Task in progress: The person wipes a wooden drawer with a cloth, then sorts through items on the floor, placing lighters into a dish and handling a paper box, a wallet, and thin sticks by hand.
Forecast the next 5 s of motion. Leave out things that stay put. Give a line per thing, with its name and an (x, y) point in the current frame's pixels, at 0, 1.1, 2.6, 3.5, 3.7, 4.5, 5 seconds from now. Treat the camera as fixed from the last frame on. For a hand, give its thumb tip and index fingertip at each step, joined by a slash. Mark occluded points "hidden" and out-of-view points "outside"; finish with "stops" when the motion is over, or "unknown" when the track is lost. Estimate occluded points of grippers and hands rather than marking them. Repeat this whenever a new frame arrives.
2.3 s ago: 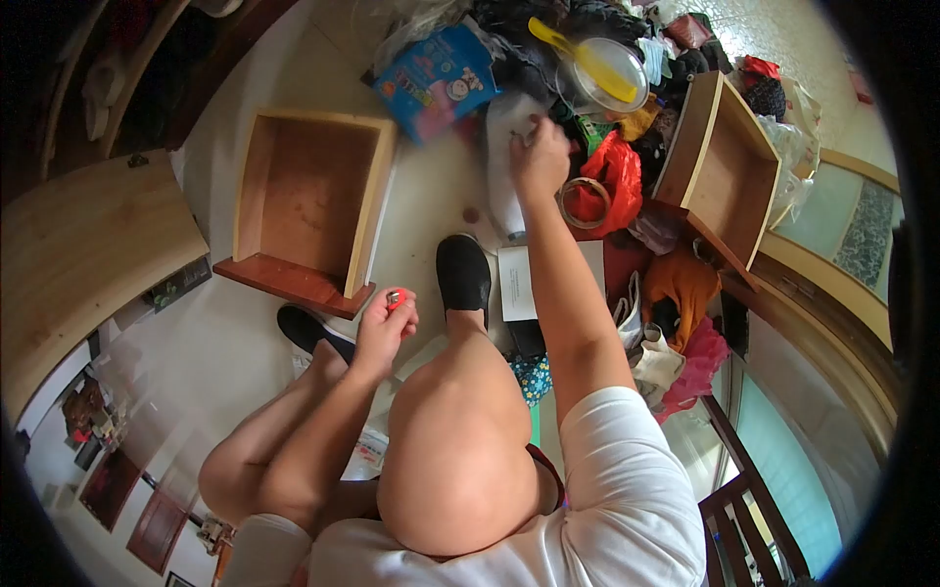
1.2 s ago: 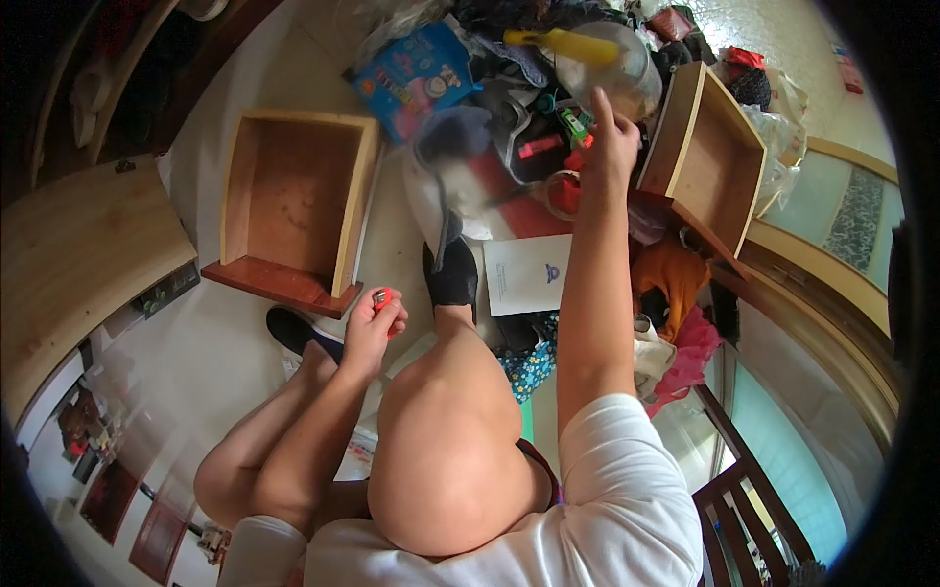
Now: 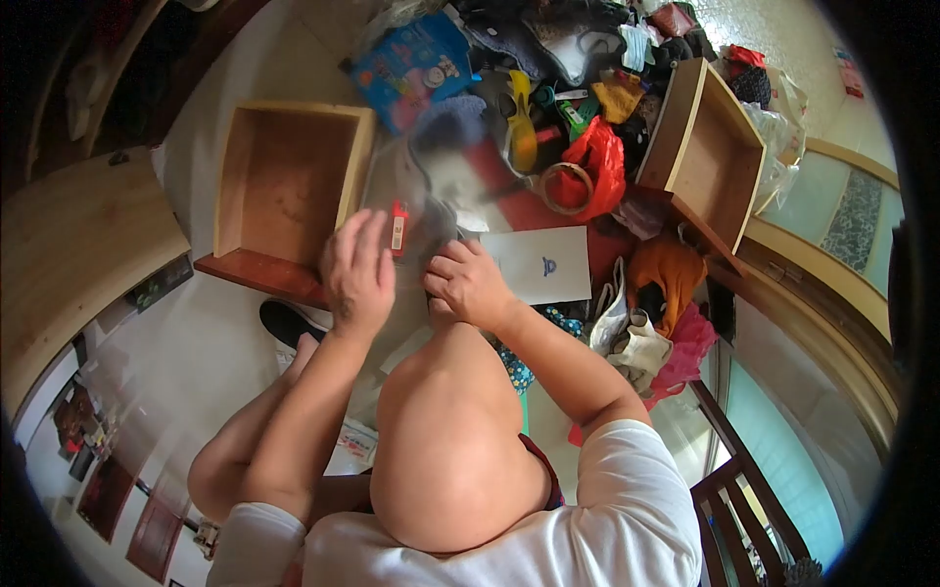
red lighter: (399, 229) (379, 261) (387, 263) (374, 273) (376, 273) (382, 243) (385, 255)
clear round plastic dish: (416, 223) (397, 277) (407, 282) (394, 290) (397, 290) (402, 260) (403, 276)
white and grey padded fabric piece: (445, 154) (445, 154) (445, 154) (427, 135) (454, 182) (478, 260) (478, 260)
green lighter: (571, 116) hidden (417, 291) (406, 299) (408, 301) (407, 265) (410, 280)
pink lighter: (546, 134) (546, 134) hidden (413, 158) (520, 180) (377, 235) (389, 252)
small metal trinket: hidden hidden hidden hidden (428, 143) (428, 143) (449, 155)
left hand: (383, 247)/(368, 208) (371, 299)/(357, 256) (380, 313)/(358, 267) (370, 322)/(348, 277) (369, 324)/(347, 277) (374, 289)/(355, 246) (375, 303)/(357, 262)
right hand: (439, 296)/(436, 287) (578, 105)/(579, 101) (505, 207)/(507, 200) (408, 179)/(433, 163) (506, 200)/(518, 178) (432, 156)/(436, 143) (488, 154)/(462, 145)

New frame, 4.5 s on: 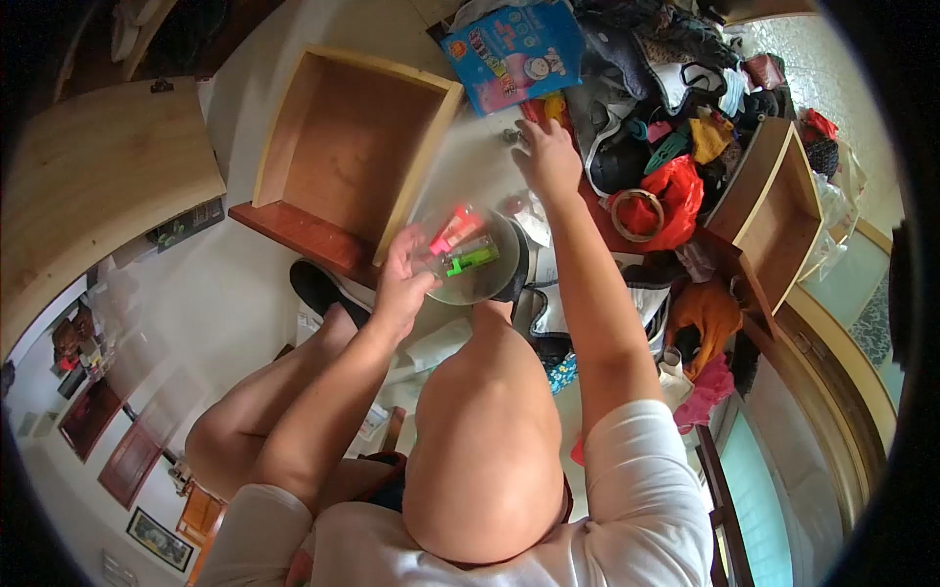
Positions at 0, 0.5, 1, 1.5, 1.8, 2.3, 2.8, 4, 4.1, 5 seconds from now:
red lighter: (448, 230) (448, 243) (459, 227) (453, 236) (445, 242) (445, 240) (442, 250) (459, 232) (452, 233) (410, 199)
clear round plastic dish: (467, 254) (465, 271) (481, 250) (469, 264) (462, 267) (459, 266) (458, 274) (472, 257) (464, 257) (419, 217)
yellow plastic scoop: (554, 110) (554, 110) (554, 110) (555, 115) (551, 156) (547, 158) (564, 166) stops
green lighter: (470, 260) (470, 277) (484, 257) (475, 270) (467, 274) (466, 274) (464, 282) (482, 264) (476, 265) (429, 226)
pink lighter: (463, 230) (467, 250) (474, 236) (474, 238) (467, 242) (465, 243) (463, 252) (483, 233) (477, 232) (431, 197)
small metal trinket: (513, 136) (548, 158) (514, 208) (441, 262) (435, 268) (433, 267) (432, 275) (443, 261) (443, 262) (404, 223)
small round brown object: hidden hidden hidden (514, 204) (514, 204) (514, 204) (514, 204) (462, 263) (466, 268) (438, 226)
left hand: (430, 278)/(417, 227) (428, 293)/(414, 244) (437, 277)/(427, 221) (428, 289)/(416, 235) (425, 292)/(411, 242) (423, 293)/(410, 242) (423, 297)/(408, 251) (434, 283)/(427, 233) (430, 283)/(421, 232) (394, 244)/(395, 214)
right hand: (518, 150)/(524, 138) (588, 169)/(564, 152) (548, 208)/(527, 197) (548, 148)/(548, 133) (551, 173)/(557, 167) (543, 164)/(554, 152) (542, 195)/(549, 191) (508, 224)/(511, 198) (562, 176)/(575, 152) (623, 168)/(613, 155)

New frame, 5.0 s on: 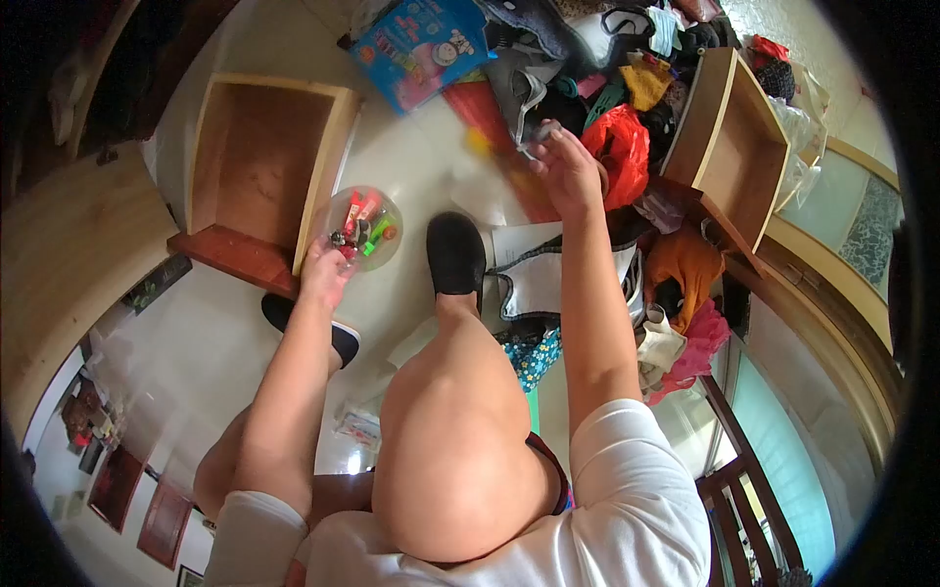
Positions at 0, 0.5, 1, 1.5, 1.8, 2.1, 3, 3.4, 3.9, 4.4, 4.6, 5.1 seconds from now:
red lighter: (352, 213) (392, 196) stops
clear round plastic dish: (360, 229) (391, 213) stops
green lighter: (376, 235) (408, 227) (411, 218) stops
pink lighter: (367, 207) (385, 199) (404, 190) stops
small metal trinket: (348, 238) (383, 221) stops
black fabric piece with grey trim: (532, 100) (532, 100) (517, 86) (534, 97) (534, 97) (527, 109) (522, 129) (492, 143) stops
small black and blue wallet: hidden hidden hidden hidden hidden hidden (581, 94) (581, 94) (581, 94) (563, 131) (526, 187) (504, 237)
teal plastic knife: (605, 100) (605, 100) (605, 100) (605, 100) (605, 100) (605, 100) (605, 100) (605, 100) (605, 100) (605, 100) (605, 100) (574, 119)
small pink block: (590, 85) (590, 85) (590, 85) (590, 85) (590, 85) (590, 85) (590, 85) (590, 85) (590, 85) (590, 85) (590, 85) (571, 118)
left hand: (346, 260)/(342, 230) (378, 250)/(361, 221) (376, 264)/(361, 237) (362, 253)/(346, 221) (418, 211)/(422, 192) (456, 217)/(464, 207) (471, 261)/(475, 249) (485, 272)/(489, 258) (470, 276)/(474, 261) (473, 271)/(477, 253) (482, 276)/(487, 258) (491, 287)/(501, 261)
right hand: (555, 133)/(543, 123) (424, 185)/(428, 173) (514, 109)/(516, 92) (527, 142)/(529, 121) (470, 191)/(456, 169) (529, 83)/(537, 72) (543, 162)/(556, 152) (518, 185)/(527, 178) (503, 146)/(507, 127) (565, 164)/(559, 147) (538, 216)/(529, 204) (568, 135)/(582, 123)

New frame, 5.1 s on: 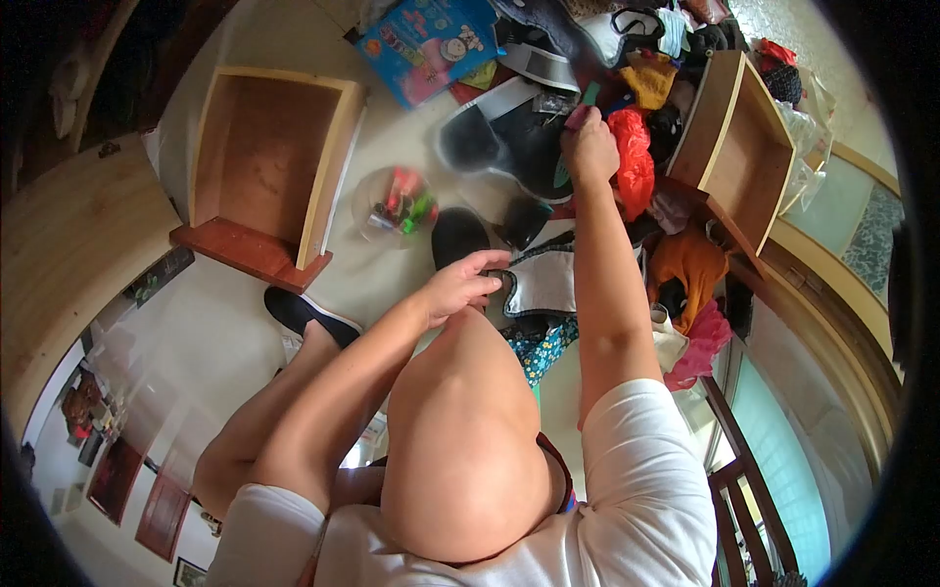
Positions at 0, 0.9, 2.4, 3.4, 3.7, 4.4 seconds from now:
teal plastic knife: (582, 117) (456, 250) (379, 246) (343, 286) (374, 302) hidden
small pink block: (579, 116) (430, 234) (497, 260) stops
blue printed paper box: (429, 45) (429, 45) (410, 39) (374, 223) (394, 233) (397, 269)
crumpled clear plastic bag: hidden hidden hidden (441, 189) (430, 230) (526, 128)
left hand: (496, 284)/(507, 257) (414, 219)/(429, 226) (395, 233)/(397, 230) (335, 262)/(355, 226) (355, 249)/(385, 235) (337, 214)/(388, 186)
right hand: (575, 133)/(589, 121) (496, 229)/(506, 205) (446, 52)/(470, 45) (485, 293)/(507, 225) (472, 265)/(471, 245) (418, 316)/(448, 136)

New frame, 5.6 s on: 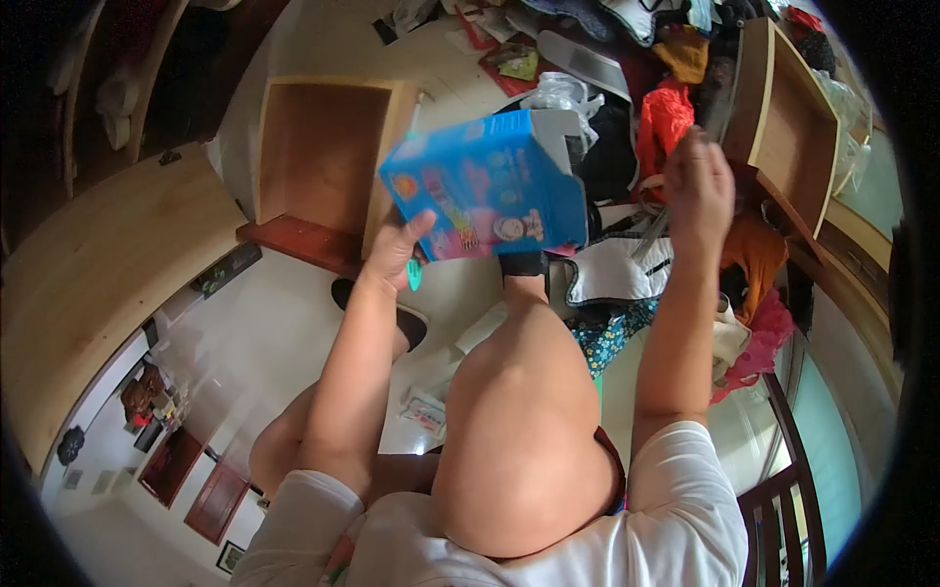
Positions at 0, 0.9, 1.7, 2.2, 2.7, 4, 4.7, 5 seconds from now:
teal plastic knife: (414, 269) (443, 125) (377, 242) (350, 136) hidden (422, 228) (435, 222) (368, 197)
blue printed paper box: (485, 186) (533, 162) (425, 153) (418, 248) (418, 240) (426, 81) stops
bundle of thin sticks: (679, 183) (667, 156) (674, 185) (542, 210) (526, 223) (606, 151) (628, 152) (576, 149)
left hand: (431, 214)/(432, 194) (489, 197)/(452, 142) (376, 195)/(376, 173) (387, 226)/(416, 204) (403, 205)/(429, 187) (434, 208)/(451, 209) (463, 220)/(470, 214) (399, 222)/(399, 211)
right hand: (694, 136)/(677, 142) (648, 170)/(643, 166) (650, 180)/(641, 174) (523, 267)/(537, 231) (513, 248)/(539, 245) (663, 87)/(638, 116) (637, 116)/(626, 156) (567, 148)/(565, 165)

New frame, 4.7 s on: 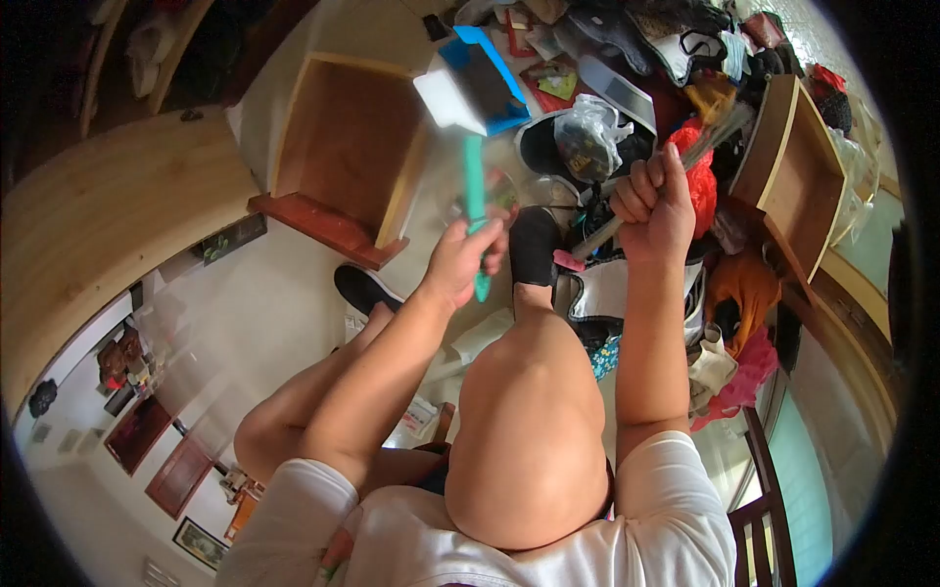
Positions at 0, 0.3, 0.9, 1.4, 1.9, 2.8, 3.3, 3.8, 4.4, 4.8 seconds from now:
teal plastic knife: (476, 217) (408, 183) (503, 234) (468, 203) (433, 208) (339, 202) stops
bundle of thin sticks: (661, 182) (612, 172) (592, 203) (595, 196) (593, 199) (586, 187) (568, 183) (493, 185) (432, 245) (410, 217)
left hand: (495, 221)/(501, 216) (429, 214)/(429, 204) (507, 237)/(514, 222) (461, 238)/(450, 209) (429, 196)/(434, 197) (335, 189)/(308, 184) (340, 202)/(337, 182) (432, 181)/(435, 171) (423, 192)/(455, 239) (447, 198)/(461, 242)
right hand: (674, 151)/(659, 185) (604, 169)/(600, 185) (601, 179)/(586, 194) (587, 187)/(580, 201) (583, 185)/(577, 201) (575, 189)/(568, 203) (556, 184)/(551, 197) (518, 228)/(516, 230) (556, 184)/(512, 197) (612, 179)/(612, 168)

